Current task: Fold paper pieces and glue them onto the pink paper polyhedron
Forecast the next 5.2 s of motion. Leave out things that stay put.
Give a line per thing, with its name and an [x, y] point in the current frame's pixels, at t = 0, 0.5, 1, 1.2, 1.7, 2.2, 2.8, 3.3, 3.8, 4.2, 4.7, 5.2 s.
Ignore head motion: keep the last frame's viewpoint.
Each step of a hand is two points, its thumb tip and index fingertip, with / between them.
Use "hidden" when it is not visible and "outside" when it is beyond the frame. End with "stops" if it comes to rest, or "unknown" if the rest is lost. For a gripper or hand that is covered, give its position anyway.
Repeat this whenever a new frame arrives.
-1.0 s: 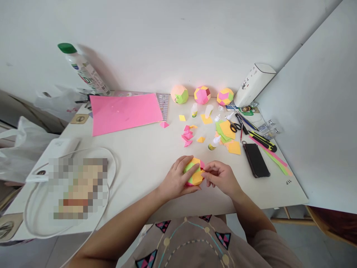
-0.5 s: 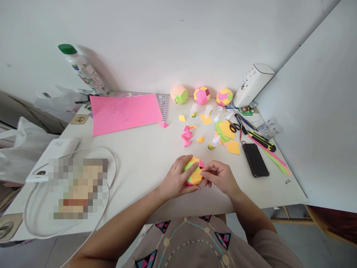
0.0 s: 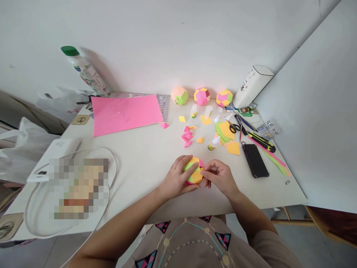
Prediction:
pink, orange and green paper polyhedron: [194, 172] [194, 172] [194, 172] [194, 171] [191, 179] [192, 185] [192, 186] [192, 187] [192, 186] [192, 186] [191, 183] [190, 180]
left hand: [199, 186]/[200, 164] [200, 187]/[200, 164] [200, 187]/[201, 164] [200, 188]/[201, 164] [190, 175]/[194, 164] [192, 182]/[195, 177] [189, 178]/[192, 179] [190, 179]/[192, 180] [190, 178]/[192, 179] [190, 179]/[192, 179] [191, 181]/[192, 178] [191, 183]/[192, 181]
right hand: [200, 171]/[206, 171] [200, 172]/[205, 172] [200, 172]/[205, 172] [200, 172]/[205, 173] [200, 174]/[203, 175] [197, 181]/[200, 179] [196, 185]/[200, 185] [196, 187]/[200, 186] [198, 187]/[200, 184] [198, 186]/[200, 188] [196, 186]/[199, 189] [200, 186]/[198, 193]

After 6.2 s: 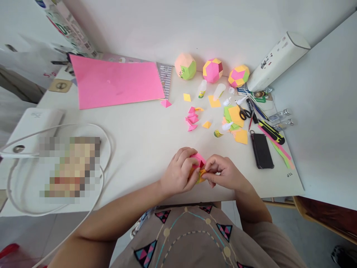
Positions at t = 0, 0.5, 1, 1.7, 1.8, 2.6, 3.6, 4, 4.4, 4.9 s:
pink, orange and green paper polyhedron: [197, 168] [197, 169] [197, 169] [201, 166] [202, 166] [202, 157] [201, 157] stops
left hand: [197, 168]/[199, 166] [197, 169]/[199, 166] [196, 168]/[199, 163] [204, 180]/[210, 155] [204, 179]/[211, 155] [202, 171]/[203, 143] [198, 162]/[203, 144] [196, 160]/[205, 147] [186, 151]/[199, 143] [189, 149]/[197, 141]
right hand: [202, 176]/[207, 171] [199, 177]/[207, 171] [198, 177]/[206, 171] [206, 160]/[209, 157] [206, 160]/[209, 157] [207, 159]/[209, 152] [204, 161]/[208, 159] [204, 161]/[207, 160] [214, 147]/[213, 145] [204, 159]/[201, 147]

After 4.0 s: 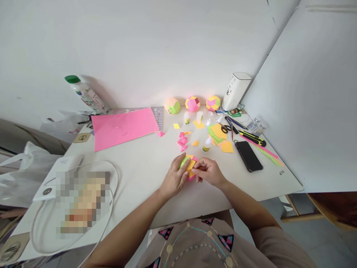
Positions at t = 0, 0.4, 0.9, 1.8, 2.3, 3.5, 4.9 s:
pink, orange and green paper polyhedron: [189, 167] [187, 168] [187, 168] [184, 170] [183, 166] stops
small folded orange paper piece: [195, 143] [195, 143] [195, 143] [195, 143] hidden [192, 178] [199, 191]
left hand: [187, 172]/[191, 158] [177, 165]/[186, 157] [179, 163]/[185, 156] [179, 164]/[181, 153] [179, 162]/[177, 149] [189, 178]/[187, 177] [200, 192]/[196, 190]
right hand: [192, 170]/[196, 169] [200, 158]/[200, 157] [193, 169]/[188, 160] [199, 158]/[196, 160] [194, 146]/[190, 142] [190, 178]/[188, 178] [204, 150]/[206, 141]

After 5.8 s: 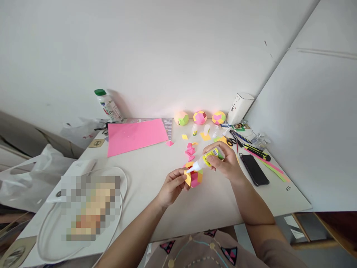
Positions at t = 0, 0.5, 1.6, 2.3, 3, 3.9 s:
small folded orange paper piece: [188, 179] [190, 183] [192, 187] stops
glue bottle with white nozzle and yellow-green label: [208, 159] [206, 160] [211, 165] stops
left hand: [187, 175]/[188, 178] [188, 179]/[189, 182] [191, 184]/[190, 188] stops
right hand: [206, 157]/[207, 153] [202, 160]/[208, 158] [201, 171]/[208, 165] stops

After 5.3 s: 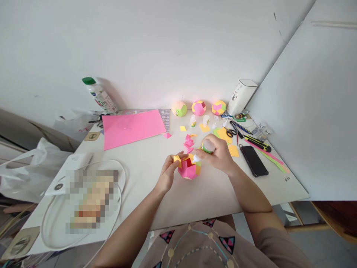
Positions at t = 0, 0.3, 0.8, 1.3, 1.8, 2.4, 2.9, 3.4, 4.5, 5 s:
pink, orange and green paper polyhedron: [189, 167] [192, 169] [192, 169] [193, 169] [195, 168] [196, 168] [196, 168] [196, 168] [198, 166] [199, 164]
small folded orange paper piece: [177, 160] [181, 163] [181, 163] [183, 168] [190, 175] [191, 174] [191, 174] [191, 174] [190, 169] [188, 167]
left hand: [179, 159]/[182, 161] [182, 162]/[183, 165] [183, 162]/[186, 164] [187, 170]/[188, 169] [189, 178]/[193, 176] [189, 177]/[192, 177] [189, 177]/[192, 177] [189, 177]/[192, 177] [189, 176]/[194, 175] [187, 173]/[190, 174]
right hand: [192, 151]/[205, 149] [191, 152]/[205, 151] [193, 151]/[208, 149] [191, 154]/[207, 150] [192, 153]/[208, 150] [192, 152]/[208, 150] [192, 153]/[208, 150] [192, 152]/[208, 149] [201, 134]/[209, 142] [202, 132]/[208, 140]

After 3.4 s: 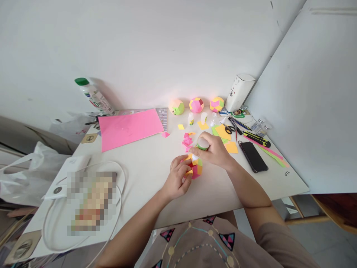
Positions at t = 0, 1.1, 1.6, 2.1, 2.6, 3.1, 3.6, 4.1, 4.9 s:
small folded orange paper piece: [190, 172] [189, 167] [187, 165] [191, 172] stops
glue bottle with white nozzle and yellow-green label: [201, 147] [203, 142] [203, 141] [205, 140] [203, 143] [200, 148] [200, 149] [200, 150] [201, 143]
right hand: [190, 150]/[205, 147] [198, 132]/[206, 139] [199, 129]/[205, 137] [200, 129]/[208, 136] [195, 138]/[205, 140] [189, 154]/[199, 150] [189, 156]/[198, 151] [189, 157]/[197, 152] [193, 141]/[203, 141]

